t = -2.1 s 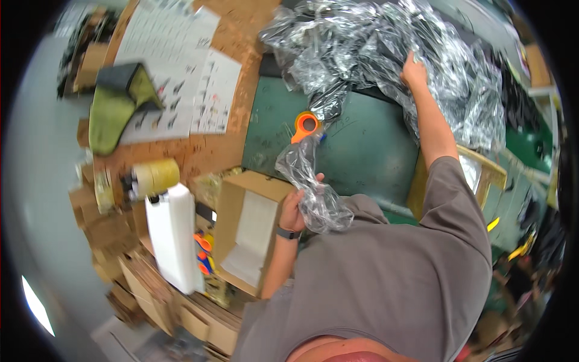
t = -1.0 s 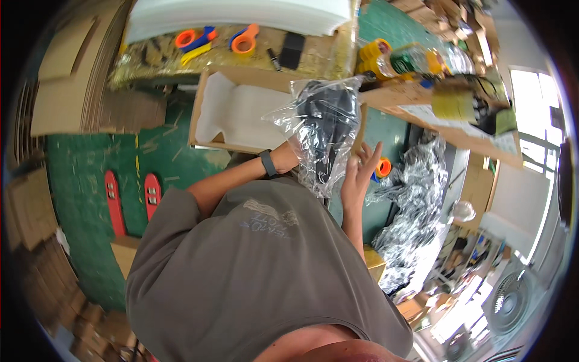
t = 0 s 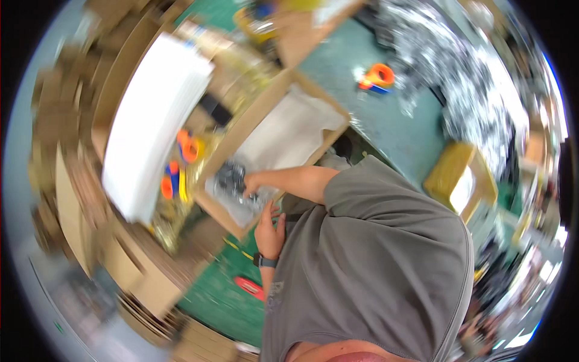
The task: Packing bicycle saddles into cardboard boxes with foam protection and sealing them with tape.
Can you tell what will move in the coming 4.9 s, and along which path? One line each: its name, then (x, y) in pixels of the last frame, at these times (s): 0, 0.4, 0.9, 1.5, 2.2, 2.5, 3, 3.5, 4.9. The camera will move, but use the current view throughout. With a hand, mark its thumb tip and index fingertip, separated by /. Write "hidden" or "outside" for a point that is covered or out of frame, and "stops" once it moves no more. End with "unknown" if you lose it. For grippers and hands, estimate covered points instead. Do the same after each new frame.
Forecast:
black saddle in clear bag: (232, 181) (235, 198) stops
black saddle in clear bag: (235, 179) (236, 192) (236, 192) (236, 192) (236, 192) (236, 192) (236, 192) hidden hidden
black saddle in clear bag: hidden (404, 74) (383, 106) (379, 108) (293, 112) (270, 147) (260, 165) (256, 186) (253, 179)
black saddle in clear bag: hidden hidden hidden (388, 40) (302, 89) (271, 136) (259, 163) (258, 184) (256, 177)
left hand: (283, 215)/(271, 201) (341, 173)/(335, 156) (388, 96)/(374, 90) (394, 113)/(387, 107) (332, 128)/(313, 113) (298, 161)/(284, 144) (278, 213)/(267, 204) (276, 225)/(266, 216) (404, 129)/(416, 115)
right hand: (247, 199)/(245, 187) (408, 60)/(422, 64) (391, 106)/(390, 100) (390, 45)/(407, 41) (340, 132)/(326, 106) (292, 166)/(274, 140) (261, 167)/(246, 166) (260, 185)/(250, 190) (419, 96)/(415, 95)

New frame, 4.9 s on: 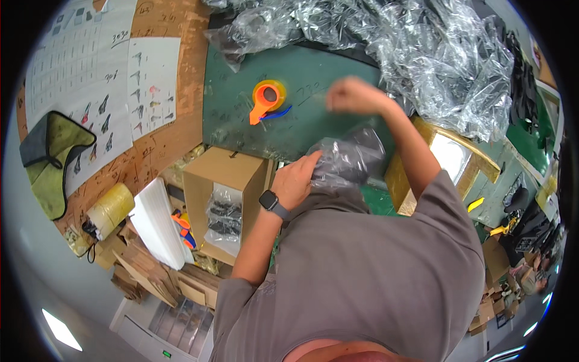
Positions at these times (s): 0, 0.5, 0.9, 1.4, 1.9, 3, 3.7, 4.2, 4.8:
black saddle in clear bag: (346, 159) (260, 177) (221, 223) (191, 245) (206, 239) (214, 227) hidden hidden hidden
black saddle in clear bag: hidden (311, 29) (343, 122) (189, 210) (217, 203) (225, 200) stops
black saddle in clear bag: hidden hidden hidden hidden hidden (326, 26) (355, 24) (291, 131) (233, 198)
left hand: (308, 176)/(322, 153) (275, 198)/(269, 186) (237, 231)/(245, 221) (225, 230)/(218, 220) (238, 226)/(236, 218) (263, 213)/(255, 196) (308, 167)/(306, 148) (300, 145)/(299, 130) (245, 208)/(243, 195)
right hand: (334, 107)/(332, 104) (314, 53)/(311, 48) (348, 131)/(338, 110) (211, 239)/(195, 229) (208, 218)/(208, 208) (313, 57)/(317, 44) (365, 33)/(368, 18) (324, 64)/(322, 56) (360, 31)/(375, 12)

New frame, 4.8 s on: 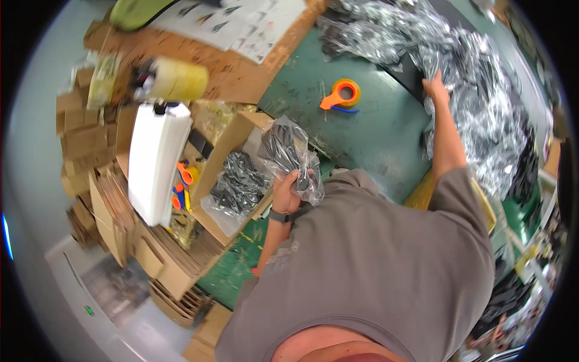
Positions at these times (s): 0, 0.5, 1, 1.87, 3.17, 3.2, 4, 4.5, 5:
black saddle in clear bag: (289, 156) (244, 142) (239, 163) (240, 171) hidden hidden hidden hidden hidden
black saddle in clear bag: (434, 68) (273, 119) (262, 135) (261, 161) (257, 157) stops
black saddle in clear bag: hidden hidden hidden hidden (363, 152) (361, 153) (284, 165) (249, 157) (242, 148)
black saddle in clear bag: hidden hidden hidden hidden (441, 133) (437, 131) (382, 145) (328, 122) (234, 145)
left hand: (298, 169)/(299, 158) (272, 163)/(257, 146) (264, 184)/(257, 172) (262, 196)/(259, 186) (372, 149)/(371, 144) (369, 150)/(369, 145) (280, 179)/(286, 162) (263, 175)/(255, 158) (257, 172)/(251, 157)
right hand: (433, 79)/(448, 71) (261, 168)/(248, 145) (229, 172)/(232, 159) (257, 166)/(242, 159) (426, 144)/(439, 131) (425, 148)/(439, 135) (385, 161)/(383, 131) (325, 148)/(330, 130) (232, 164)/(235, 139)

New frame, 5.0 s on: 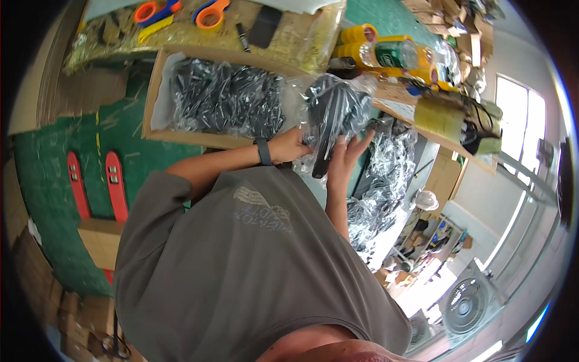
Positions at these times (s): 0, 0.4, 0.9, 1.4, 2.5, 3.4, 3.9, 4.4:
black saddle in clear bag: (326, 118) (297, 114) (282, 109) (284, 109) (284, 109) hidden hidden hidden
black saddle in clear bag: (340, 119) (302, 112) (288, 106) (290, 107) (290, 107) hidden hidden hidden
white foam sheet: hidden hidden hidden hidden outside (256, 56) (237, 103) (236, 104)
left hand: (313, 148)/(322, 133) (269, 134)/(274, 113) (250, 125)/(258, 104) (207, 90)/(189, 74) outside (275, 112)/(273, 112) (219, 103)/(202, 64) (190, 104)/(176, 72)
right hand: (339, 136)/(353, 125) (301, 106)/(298, 104) (291, 114)/(286, 108) (288, 98)/(310, 87) (301, 149)/(317, 137) (337, 150)/(339, 126) (284, 114)/(310, 91) (289, 113)/(314, 93)

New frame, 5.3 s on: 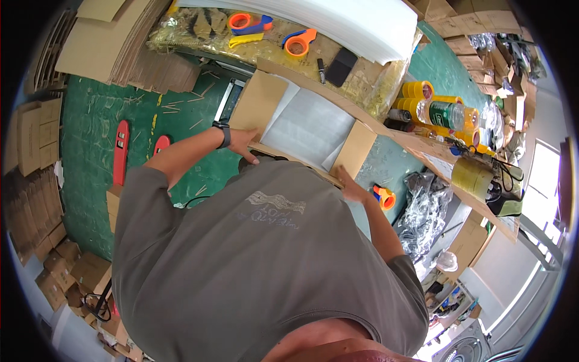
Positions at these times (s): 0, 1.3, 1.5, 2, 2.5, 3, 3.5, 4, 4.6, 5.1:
long cardboard box: (306, 125) (317, 131) (321, 139) (309, 136) (293, 142) (286, 134) (296, 132) (307, 138) (307, 138) (295, 133)
orange and blue tape dispenser: (384, 197) (384, 197) (384, 197) (383, 195) (343, 127) (323, 99) (315, 128) (317, 130) (319, 133) (323, 116)
left hand: (256, 159)/(260, 125) (292, 120)/(307, 95) (288, 122)/(310, 90) (285, 118)/(308, 85) (282, 142)/(293, 106) (284, 142)/(291, 107) (288, 136)/(296, 100) (322, 109)/(323, 108) (312, 76)/(315, 91) (280, 138)/(293, 102)
right hand: (331, 183)/(339, 160) (325, 146)/(342, 132) (331, 153)/(344, 141) (376, 201)/(375, 201) (351, 122)/(355, 122) (308, 87)/(313, 93) (335, 131)/(320, 121) (332, 132)/(320, 123) (329, 131)/(318, 125) (341, 109)/(329, 106)

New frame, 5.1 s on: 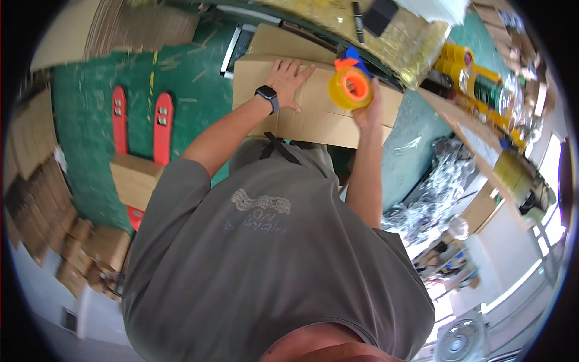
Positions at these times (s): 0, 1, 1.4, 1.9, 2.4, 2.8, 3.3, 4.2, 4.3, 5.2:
long cardboard box: (315, 100) (314, 104) (312, 96) (322, 72) (308, 78) stops
orange and blue tape dispenser: (350, 80) (323, 167) (335, 140) (345, 139) (357, 150) (250, 111) (261, 62) (380, 118) (386, 121) (394, 123)
left hand: (297, 106)/(311, 63) (297, 106)/(309, 65) (284, 101)/(296, 61) (312, 77)/(316, 49) (316, 86)/(311, 59) (222, 85)/(244, 75) (215, 40)/(222, 33) (283, 47)/(257, 35) (301, 56)/(279, 40) (367, 101)/(366, 75)
right hand: (374, 76)/(358, 69) (319, 165)/(330, 157) (324, 141)/(339, 137) (348, 134)/(361, 126) (345, 158)/(355, 148) (253, 137)/(247, 106) (266, 79)/(261, 62) (375, 129)/(372, 115) (380, 131)/(377, 118) (381, 122)/(383, 116)

